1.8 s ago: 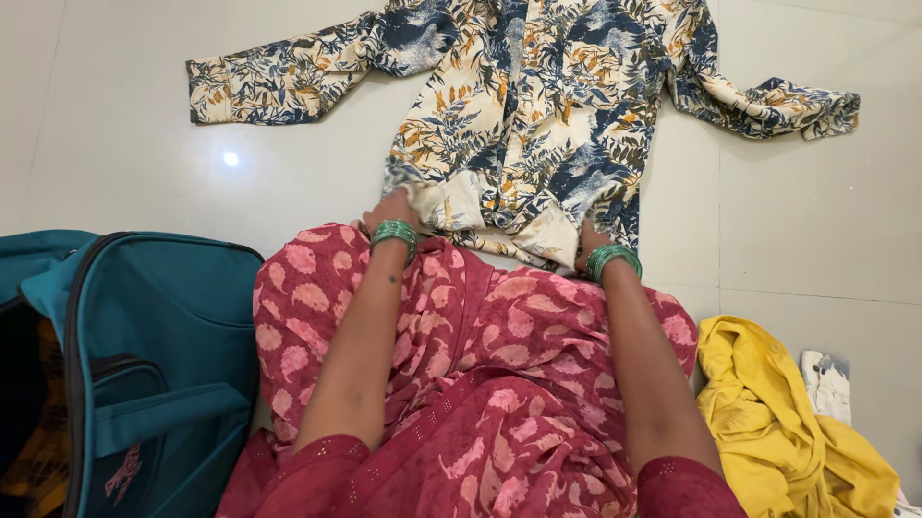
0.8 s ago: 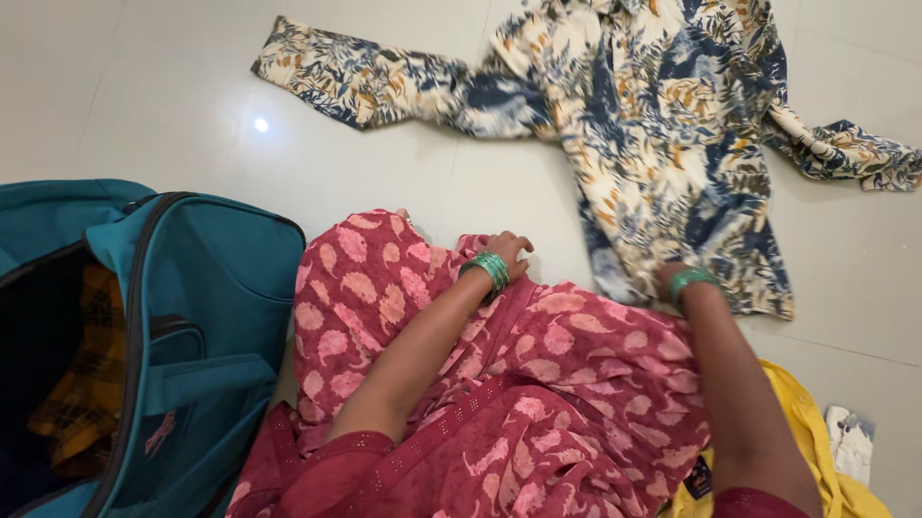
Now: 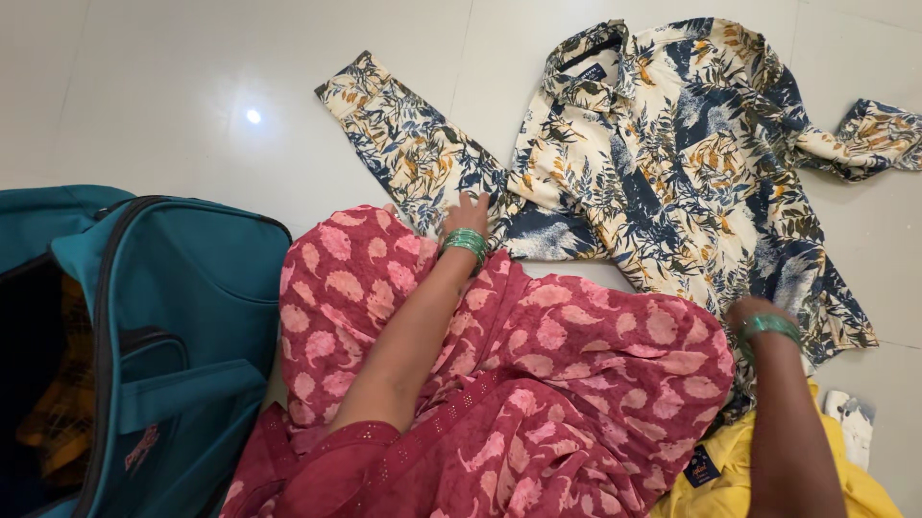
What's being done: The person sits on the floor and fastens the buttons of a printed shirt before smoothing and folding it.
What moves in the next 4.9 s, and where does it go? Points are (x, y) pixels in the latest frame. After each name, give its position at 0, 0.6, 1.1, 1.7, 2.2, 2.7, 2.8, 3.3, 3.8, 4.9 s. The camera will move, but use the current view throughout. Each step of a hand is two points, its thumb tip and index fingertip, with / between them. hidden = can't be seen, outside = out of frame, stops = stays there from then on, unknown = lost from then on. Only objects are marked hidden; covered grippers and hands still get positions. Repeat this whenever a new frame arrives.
leaf-print long-sleeve shirt: (684, 194) (695, 202) (702, 201) (703, 193) (709, 201) (714, 225) (710, 228) (704, 251) (705, 242) (689, 243)
left hand: (484, 224)/(484, 199) (470, 186)/(478, 181) (371, 150)/(383, 127) (364, 161)/(370, 145) (436, 150)/(430, 145) (521, 272)/(520, 261) (494, 244)/(492, 238) (494, 305)/(496, 259) (500, 261)/(507, 248) (495, 314)/(494, 305)
right hand: (735, 324)/(727, 312) (538, 259)/(543, 240) (552, 257)/(556, 253) (553, 260)/(557, 255) (569, 237)/(570, 228) (522, 278)/(520, 258) (527, 279)/(528, 268) (547, 310)/(538, 302) (538, 294)/(544, 289) (539, 283)/(538, 272)

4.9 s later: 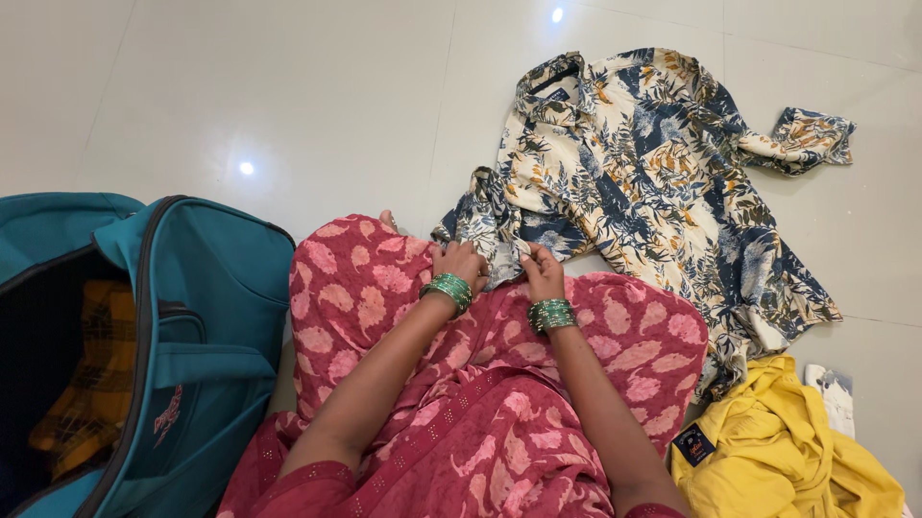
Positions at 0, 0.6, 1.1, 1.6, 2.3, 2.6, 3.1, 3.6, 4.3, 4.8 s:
left hand: (486, 284)/(484, 275) (492, 245)/(488, 241) (491, 247)/(491, 239) (492, 247)/(490, 236) (494, 249)/(503, 232) (487, 254)/(504, 235) (498, 251)/(498, 238) (504, 249)/(502, 241) (504, 251)/(505, 245) (496, 249)/(497, 245)
right hand: (523, 256)/(521, 247) (517, 249)/(514, 245) (500, 251)/(505, 244) (503, 251)/(505, 244) (497, 256)/(506, 247) (498, 258)/(507, 245) (502, 252)/(510, 240) (509, 252)/(517, 241) stops

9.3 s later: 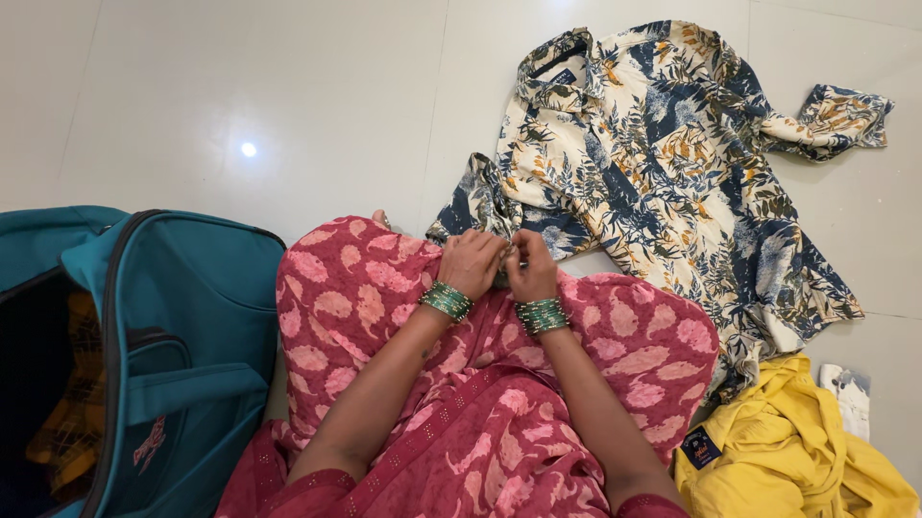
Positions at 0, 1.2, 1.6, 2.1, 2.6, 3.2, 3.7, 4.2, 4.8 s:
leaf-print long-sleeve shirt: (654, 180) (678, 196) (630, 199) (611, 198) (561, 166) (515, 169) (526, 185) (538, 170) (461, 105)
left hand: (501, 252)/(501, 245) (324, 182)/(346, 162) (479, 196)/(444, 153) (440, 216)/(449, 178) (378, 125)/(374, 108) (338, 195)/(311, 154) (281, 182)/(281, 180) (373, 192)/(343, 150) (407, 30)/(352, 5)
right hand: (514, 249)/(518, 238) (511, 226)/(499, 210) (454, 275)/(446, 262) (534, 177)/(519, 148) (494, 163)/(490, 142) (572, 168)/(584, 111) (636, 227)/(652, 182) (636, 230)/(664, 172) (487, 198)/(526, 162)

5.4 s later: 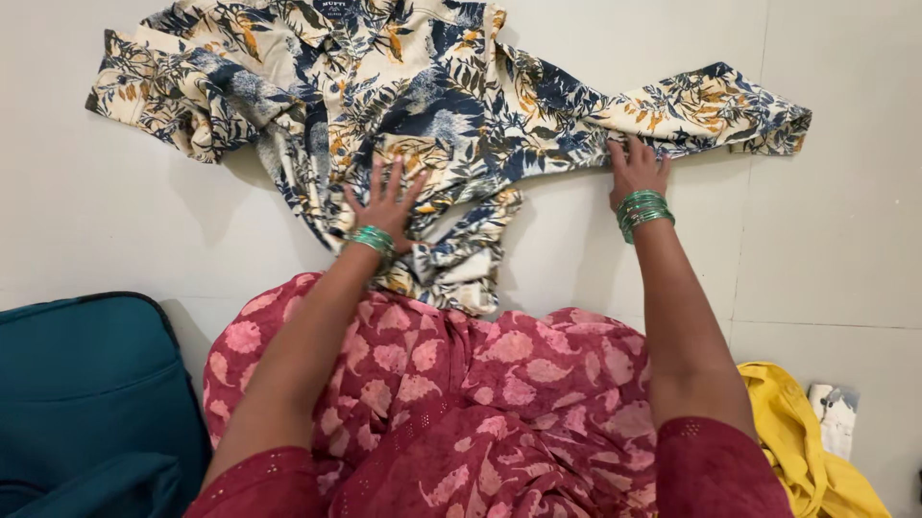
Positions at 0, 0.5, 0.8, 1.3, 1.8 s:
leaf-print long-sleeve shirt: (389, 144) (334, 142) (325, 148) (318, 147) (330, 168)
left hand: (417, 252)/(424, 172) (318, 235)/(329, 154) (322, 213)/(330, 161) (427, 270)/(445, 236) (471, 280)/(467, 241)
right hand: (620, 190)/(611, 142) (516, 278)/(504, 265) (575, 268)/(581, 220) (630, 236)/(645, 225) (644, 246)/(644, 237)

